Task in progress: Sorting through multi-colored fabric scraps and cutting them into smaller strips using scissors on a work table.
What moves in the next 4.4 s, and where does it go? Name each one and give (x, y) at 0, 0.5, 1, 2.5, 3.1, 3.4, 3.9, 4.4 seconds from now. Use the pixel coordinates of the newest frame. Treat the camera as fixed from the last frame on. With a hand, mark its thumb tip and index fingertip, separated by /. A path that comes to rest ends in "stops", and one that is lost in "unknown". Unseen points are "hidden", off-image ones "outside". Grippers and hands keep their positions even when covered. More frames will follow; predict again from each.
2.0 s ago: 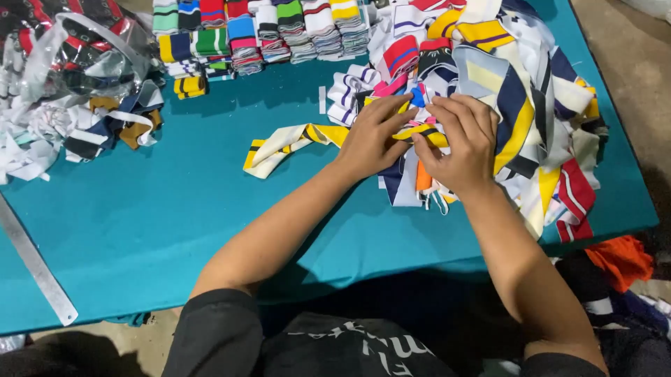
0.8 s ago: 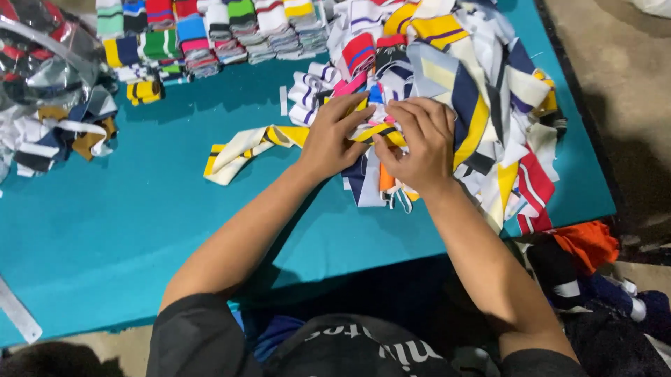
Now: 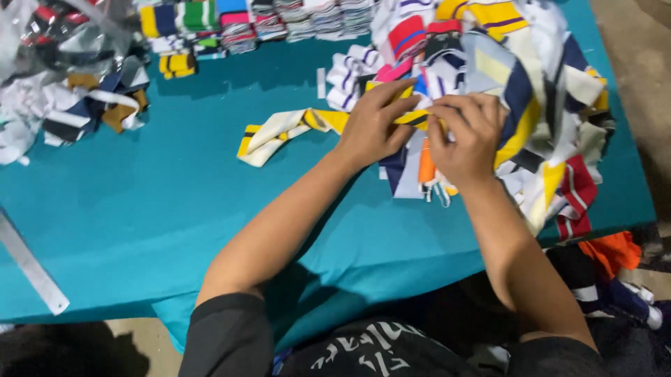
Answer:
cream and yellow strip with black stripe: (312, 119) (327, 114) (329, 116) (278, 109) (268, 110) stops
navy, yellow and grey striped band: (518, 105) (516, 105) (492, 132) (450, 117) stops
left hand: (409, 118)/(421, 99) (414, 119)/(422, 98) (400, 108)/(403, 90) (251, 173)/(267, 142) (247, 302)/(252, 292) (258, 325)/(283, 311) (425, 292)/(448, 268) (350, 177)/(345, 120)
right hand: (432, 113)/(429, 113) (427, 112)/(427, 111) (390, 111)/(401, 80) (314, 215)/(309, 206) (319, 224)/(315, 192) (340, 213)/(335, 176) (512, 205)/(512, 203) (347, 203)/(353, 142)

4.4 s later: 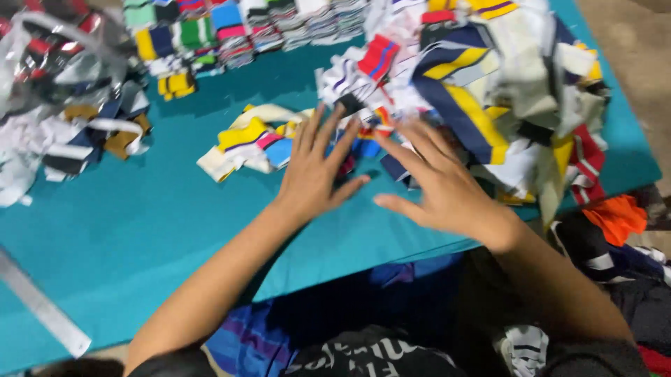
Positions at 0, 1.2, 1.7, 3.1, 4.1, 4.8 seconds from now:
cream and yellow strip with black stripe: (267, 117) (267, 117) (267, 117) (307, 156) (278, 152) (238, 152)
light blue and pink striped strip: (278, 150) (295, 156) (313, 137) (286, 139) (250, 172) (242, 151)
left hand: (370, 176)/(361, 118) (333, 150)/(334, 124) (329, 144)/(329, 131) (304, 171)/(309, 144) (247, 173)/(253, 164) (250, 173)/(251, 186)
right hand: (376, 200)/(376, 138) (333, 127)/(332, 111) (328, 133)/(327, 123) (309, 173)/(277, 129) (319, 128)/(299, 122) (290, 156)/(286, 114)

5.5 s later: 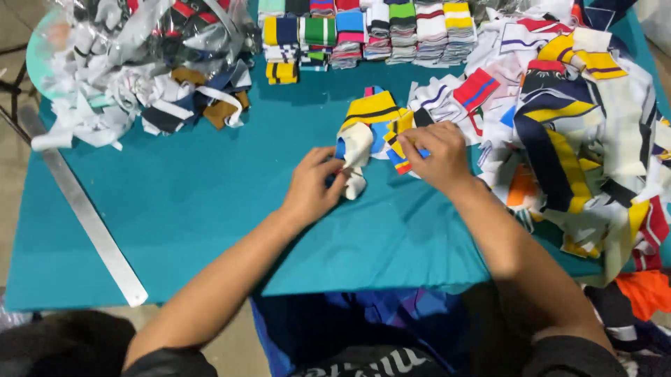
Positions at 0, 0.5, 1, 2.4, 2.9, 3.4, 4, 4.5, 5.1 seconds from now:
red and green thread snips: (475, 125) (475, 125) (475, 125) (475, 125) (461, 117) (411, 89) (415, 94) stops
cream and yellow strip with black stripe: (362, 131) (419, 125) (450, 203) (450, 203) (431, 200) (416, 203) (423, 177) (408, 162) (472, 206)
light blue and pink striped strip: (362, 141) (376, 119) (414, 183) (414, 183) (414, 183) (414, 183) (387, 152) (391, 144) (437, 163)
red strip with blue stripe: (476, 89) (476, 89) (476, 89) (596, 98) (493, 194) stops
navy, yellow and grey striped band: (553, 152) (553, 152) (558, 120) (596, 158) stops
white strip with purple stripes: (435, 101) (435, 101) (435, 101) (453, 118) (451, 132) (451, 150) (476, 127) (487, 134) (487, 134)
left hand: (348, 171)/(343, 172) (379, 156)/(378, 143) (486, 149)/(484, 146) (452, 132)/(472, 88) (448, 189)/(442, 187) (431, 184)/(435, 170) (373, 114)/(367, 145) (365, 201)/(369, 171) (408, 165)/(409, 153)
right hand: (400, 137)/(402, 138) (440, 135)/(437, 127) (559, 146)/(566, 131) (638, 76)/(615, 80) (460, 135)/(474, 116) (421, 100)/(420, 81) (501, 106)/(490, 125) (427, 170)/(423, 172) (522, 175)/(537, 147)

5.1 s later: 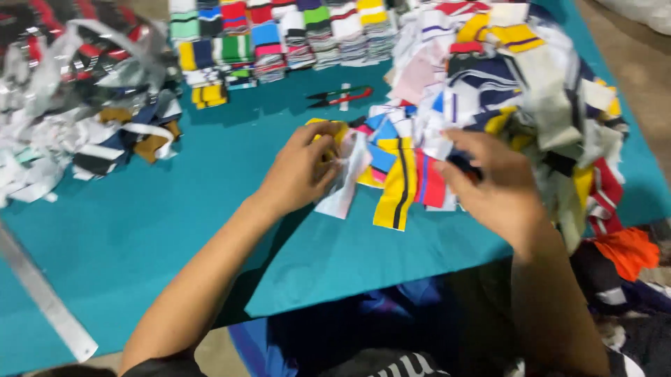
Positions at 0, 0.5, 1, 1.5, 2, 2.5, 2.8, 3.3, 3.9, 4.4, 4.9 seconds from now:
light blue and pink striped strip: (362, 162) (363, 143) stops
navy, yellow and grey striped band: (508, 126) (501, 152) (503, 148) (469, 167) stops
left hand: (336, 168)/(333, 157) (454, 157)/(472, 133) (472, 159)/(498, 122) (438, 160)/(465, 130) (429, 157)/(460, 106) (438, 150)/(465, 126) (445, 130)/(448, 127) (434, 119)/(424, 114) (448, 145)/(438, 90) (435, 121)/(439, 117) (427, 122)/(437, 103)
right hand: (440, 162)/(449, 131) (480, 168)/(485, 151) (494, 135)/(489, 126) (559, 209)/(590, 192) (623, 108)/(621, 87) (541, 58)/(518, 74) (567, 78)/(556, 69) (582, 78)/(592, 56) (507, 79)/(513, 75) (481, 98)/(489, 95) (479, 100)/(481, 91)

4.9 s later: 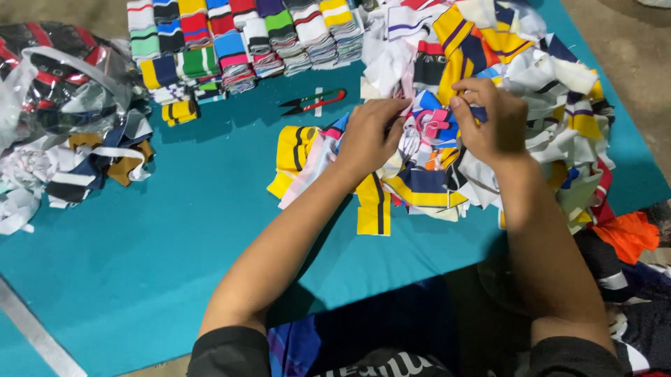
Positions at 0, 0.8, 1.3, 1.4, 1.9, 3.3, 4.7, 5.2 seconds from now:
clear plastic bag of red and black fabric: (65, 79) (65, 79) (65, 79) (65, 79) (65, 79) (81, 92) (86, 88) hidden
light blue and pink striped strip: (321, 152) (325, 197) (337, 137) stops
left hand: (403, 123)/(412, 102) (202, 256)/(204, 243) (116, 232)/(121, 227) (103, 211)/(109, 207) (66, 196)/(64, 194) outside outside (50, 187)/(47, 184)
right hand: (453, 96)/(454, 87) (334, 181)/(321, 181) (290, 203)/(256, 182) (322, 186)/(306, 187) (152, 205)/(133, 199) (40, 177)/outside (29, 142)/outside unknown

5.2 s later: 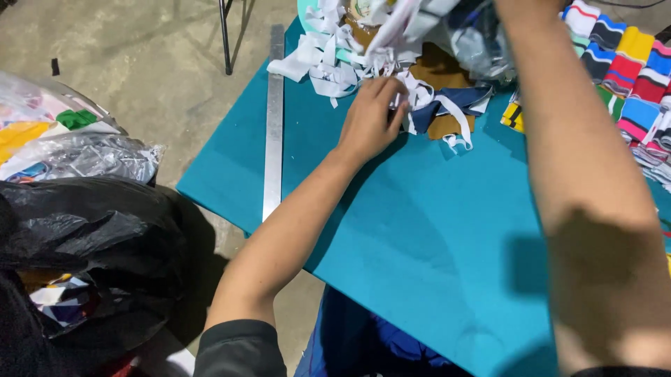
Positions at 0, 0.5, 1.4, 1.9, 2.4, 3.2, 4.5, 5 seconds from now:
clear plastic bag of red and black fabric: hidden hidden (528, 23) (462, 27) (391, 31) (414, 30) stops
small clear plastic packet: hidden hidden (484, 27) (484, 27) (484, 27) (498, 33) (589, 79) (589, 79)
left hand: (406, 100)/(405, 95) (405, 108)/(401, 105) (411, 113)/(404, 94) (415, 115)/(419, 96) (416, 112)/(422, 96) (415, 110)/(416, 104) outside (630, 342)/outside

